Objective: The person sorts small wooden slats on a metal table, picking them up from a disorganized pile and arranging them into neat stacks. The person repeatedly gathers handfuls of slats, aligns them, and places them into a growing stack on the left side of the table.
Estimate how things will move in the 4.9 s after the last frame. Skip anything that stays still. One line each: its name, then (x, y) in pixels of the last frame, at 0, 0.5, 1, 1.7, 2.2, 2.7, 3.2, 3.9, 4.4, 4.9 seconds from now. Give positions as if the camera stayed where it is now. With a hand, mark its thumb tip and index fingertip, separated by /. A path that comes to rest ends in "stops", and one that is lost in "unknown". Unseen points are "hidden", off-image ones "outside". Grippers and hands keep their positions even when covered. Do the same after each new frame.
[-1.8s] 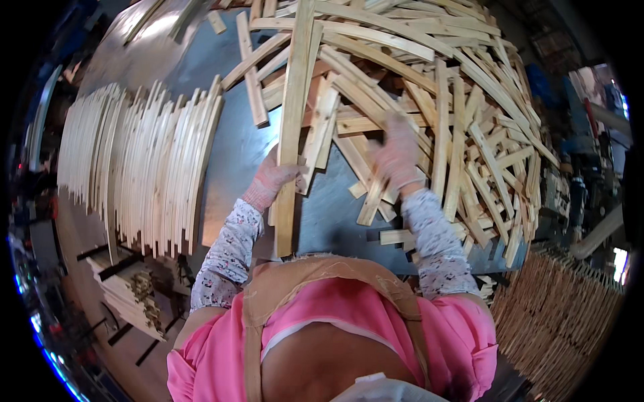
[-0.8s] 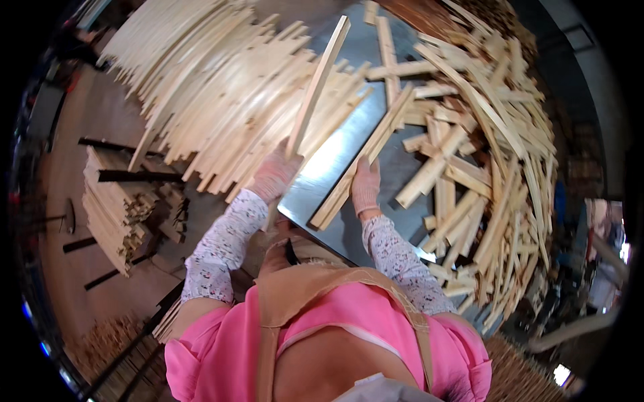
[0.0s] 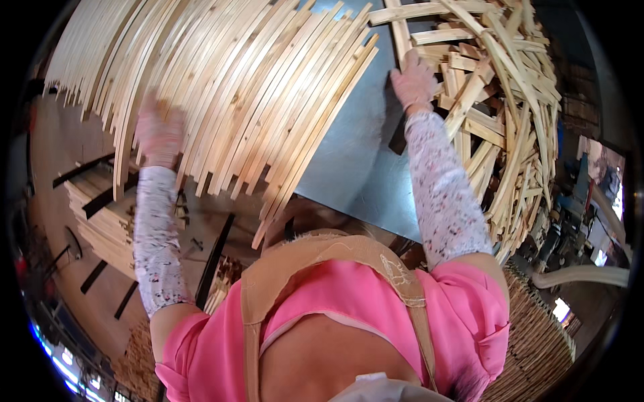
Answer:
knotted wooden slat: (401, 35) (387, 88) (364, 82) (360, 103) hidden hidden hidden hidden hidden hidden
flat wooden slat: (415, 11) (415, 11) (401, 16) (393, 125) (338, 128) hidden hidden hidden hidden hidden
wide bundle of wooden slats: (257, 95) (257, 95) (257, 95) (257, 95) (260, 114) (301, 103) (315, 91) (326, 72) outside (286, 77)
left hand: (176, 107)/(156, 91) (333, 160)/(323, 131) (321, 170)/(325, 140) (325, 179)/(317, 159) (144, 149)/(153, 149) (238, 209)/(232, 200) (233, 70)/(220, 60) (241, 66)/(230, 51) unknown
right hand: (398, 69)/(414, 54) (357, 157)/(365, 145) (411, 3)/(423, 13) (381, 135)/(391, 130) (333, 120)/(352, 102) (397, 93)/(396, 92) (392, 61)/(403, 57) (410, 65)/(412, 51) unknown

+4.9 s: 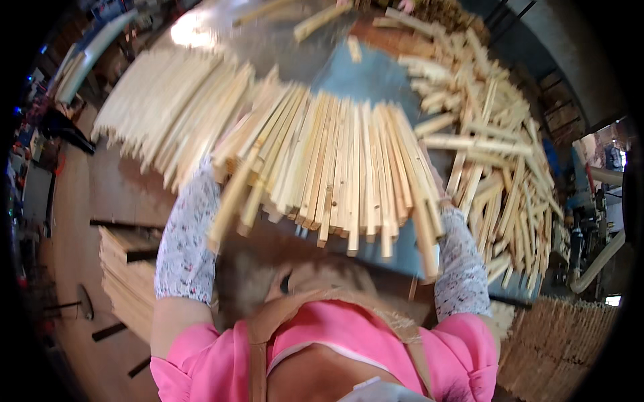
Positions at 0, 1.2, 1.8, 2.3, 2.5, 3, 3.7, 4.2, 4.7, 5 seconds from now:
wide bundle of wooden slats: (327, 161) (319, 162) (305, 163) (308, 161) (308, 161) (308, 161) (301, 156) (291, 160) hidden hidden
extra-long wooden slat: (175, 180) (175, 180) (222, 140) (136, 187) (116, 272) (134, 279) hidden hidden hidden hidden
small bundle of wooden slats: hidden hidden hidden hidden hidden hidden hidden hidden (339, 171) (370, 168)
left hand: (253, 140)/(261, 121) (264, 137)/(249, 123) (220, 159)/(202, 152) (135, 211)/(126, 217) (117, 269)/(118, 283) (145, 275)/(141, 279) (157, 261)/(139, 259) (232, 221)/(211, 221) (272, 194)/(259, 205) (344, 214)/(327, 218)
right hand: (405, 166)/(411, 145) (374, 203)/(373, 200) (370, 199)/(382, 188) (372, 197)/(381, 196) (382, 191)/(389, 194) (383, 204)/(387, 199) (361, 191)/(381, 184) (355, 200)/(365, 188) (361, 198)/(368, 185) (403, 184)/(403, 174)

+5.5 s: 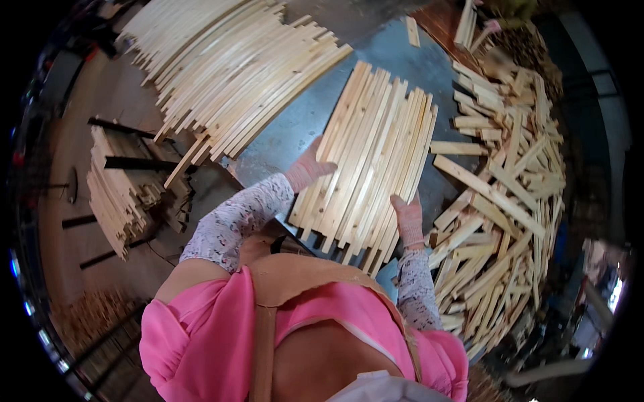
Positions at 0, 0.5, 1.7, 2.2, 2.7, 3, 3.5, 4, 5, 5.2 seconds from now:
small bundle of wooden slats: (367, 161) (258, 43) (265, 75) (265, 75) (265, 75) (265, 75) (265, 75) hidden hidden hidden
pale wooden slat: (490, 194) (490, 194) (490, 194) (490, 194) (474, 177) (469, 170) (405, 129) (319, 110) hidden hidden
yellowish wooden slat: hidden hidden hidden hidden (494, 213) (496, 217) (362, 149) (284, 116) hidden hidden
broad wooden slat: hidden hidden hidden hidden (514, 186) (514, 186) (514, 186) (494, 177) (394, 375) (398, 372)
left hand: (335, 167)/(320, 138) (220, 30)/(224, 14) (157, 44)/(150, 34) (283, 115)/(285, 87) (401, 184)/(410, 158) (395, 200)/(397, 175) (337, 185)/(329, 157) (263, 141)/(262, 111) (459, 310)/(476, 305) (460, 299)/(481, 289)
right hand: (393, 197)/(405, 185) (278, 51)/(303, 43) (325, 117)/(345, 118) (354, 155)/(360, 139) (400, 178)/(406, 173) (486, 201)/(478, 194) (450, 184)/(458, 175) (480, 175)/(494, 163) (387, 368)/(386, 367) (397, 367)/(394, 363)

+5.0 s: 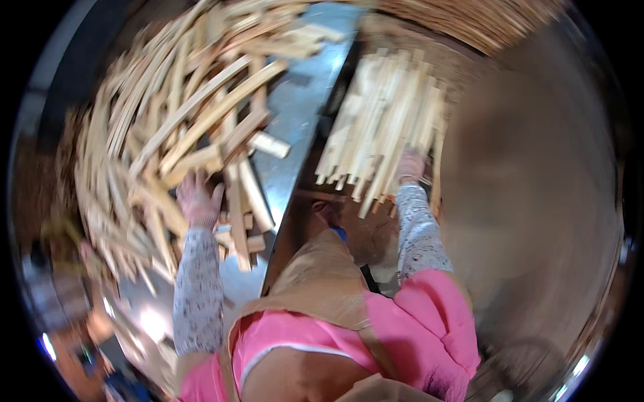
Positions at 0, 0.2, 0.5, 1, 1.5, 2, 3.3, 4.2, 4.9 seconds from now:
broad wooden slat: (416, 136) (405, 136) (383, 124) hidden hidden hidden hidden hidden hidden
brownish wooden slat: (241, 134) (241, 134) (213, 150) (207, 285) (135, 195) hidden hidden hidden hidden
narrow pale wooden slat: hidden hidden hidden (128, 184) (134, 198) (147, 289) (187, 323) (204, 360) hidden
tan knotted wooden slat: hidden hidden hidden (141, 210) (141, 210) (153, 321) (180, 348) (181, 390) hidden
flat pale wooden slat: hidden hidden hidden hidden hidden (147, 216) (193, 313) (203, 352) (192, 371)
long tan wooden slat: hidden hidden hidden hidden hidden hidden (192, 287) (192, 287) (191, 311)
left hand: (220, 190)/(202, 170) (210, 200)/(184, 185) (213, 201)/(187, 193) (231, 328)/(220, 327) (193, 214)/(167, 218) (196, 305)/(191, 286) (225, 341)/(222, 346) (219, 373)/(209, 374) (198, 338)/(194, 328)
right hand: (405, 154)/(408, 151) (397, 141)/(396, 142) (353, 126)/(357, 112) (215, 187)/(197, 161) (206, 187)/(195, 159) (200, 221)/(182, 197) (183, 309)/(187, 305) (209, 357)/(209, 352) (192, 340)/(189, 344)

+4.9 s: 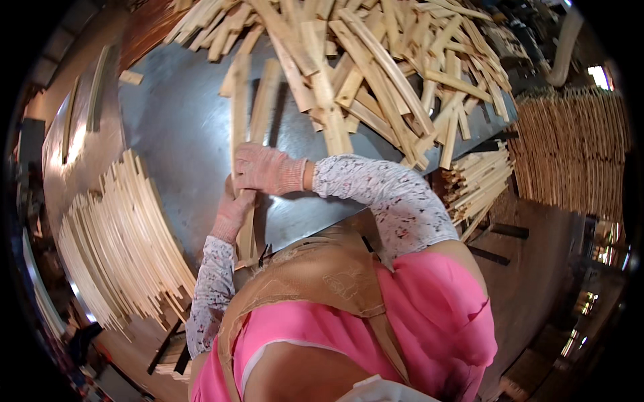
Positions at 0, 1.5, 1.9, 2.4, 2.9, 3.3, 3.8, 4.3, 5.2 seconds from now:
long tan wooden slat: (257, 151) (221, 165) (141, 238) (130, 249) hidden hidden hidden hidden hidden
light wooden slat: (240, 126) (213, 182) (143, 236) (143, 236) hidden hidden hidden hidden hidden
pinkish wooden slat: (292, 70) (292, 70) (291, 64) (199, 206) (163, 197) hidden hidden hidden hidden
straight pale wooden slat: hidden hidden hidden (274, 51) (276, 23) (231, 91) (219, 101) (172, 218) (173, 225)
slim wooden slat: hidden hidden hidden outside outside outside (238, 111) (177, 216) (177, 216)
long broad wooden slat: hidden hidden hidden (338, 85) (338, 85) (338, 85) (338, 85) (319, 93) (306, 94)
left hand: (251, 187)/(246, 171) (239, 220)/(218, 210) (164, 267)/(148, 265) (150, 277)/(136, 276) (168, 217)/(150, 210) (258, 127)/(259, 132) (238, 122)/(252, 129) (203, 251)/(184, 251) (226, 214)/(208, 202)
right hand: (254, 182)/(241, 182) (222, 173)/(222, 171) (312, 63)/(315, 48) (225, 243)/(226, 233) (297, 79)/(292, 58) (274, 37)/(283, 17) (264, 151)/(262, 124) (334, 141)/(333, 128) (319, 147)/(318, 143)

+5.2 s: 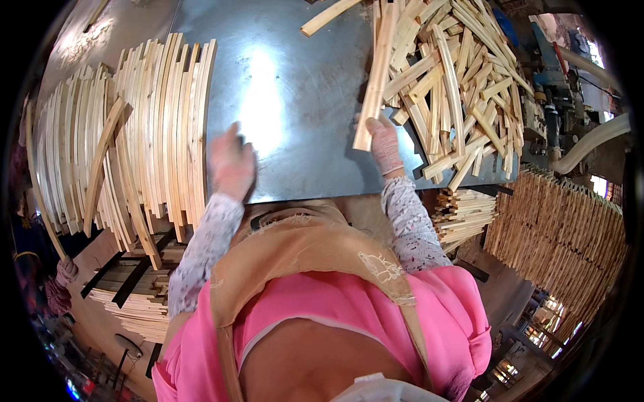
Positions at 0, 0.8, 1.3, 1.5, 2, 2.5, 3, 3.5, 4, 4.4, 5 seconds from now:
long broad wooden slat: (378, 70) (307, 86) (225, 67) (158, 105) (74, 170) (89, 186) (116, 162) hidden hidden hidden hidden
whitish wooden slat: (452, 88) (441, 60) (282, 103) (206, 142) (205, 150) (205, 150) (205, 150) hidden hidden hidden hidden
golden wooden slat: (101, 161) (101, 161) (101, 161) (101, 161) (98, 171) (133, 81) (245, 52) (264, 129) (460, 139) (474, 227) (456, 230)
left hand: (255, 143)/(238, 124) (298, 91)/(313, 95) (233, 102)/(229, 99) (158, 161)/(144, 155) (100, 214)/(93, 210) (110, 217)/(105, 216) (143, 200)/(112, 186) (166, 167)/(144, 141) (422, 177)/(414, 162) (443, 214)/(446, 197) (449, 202)/(452, 193)
right hand: (371, 120)/(368, 116) (447, 102)/(455, 93) (246, 145)/(248, 136) (211, 177)/(224, 144) (113, 126)/(101, 118) (204, 62)/(197, 45) (307, 109)/(315, 86) (361, 125)/(355, 106) (446, 149)/(455, 144) (473, 225)/(471, 230) (463, 227)/(461, 228)

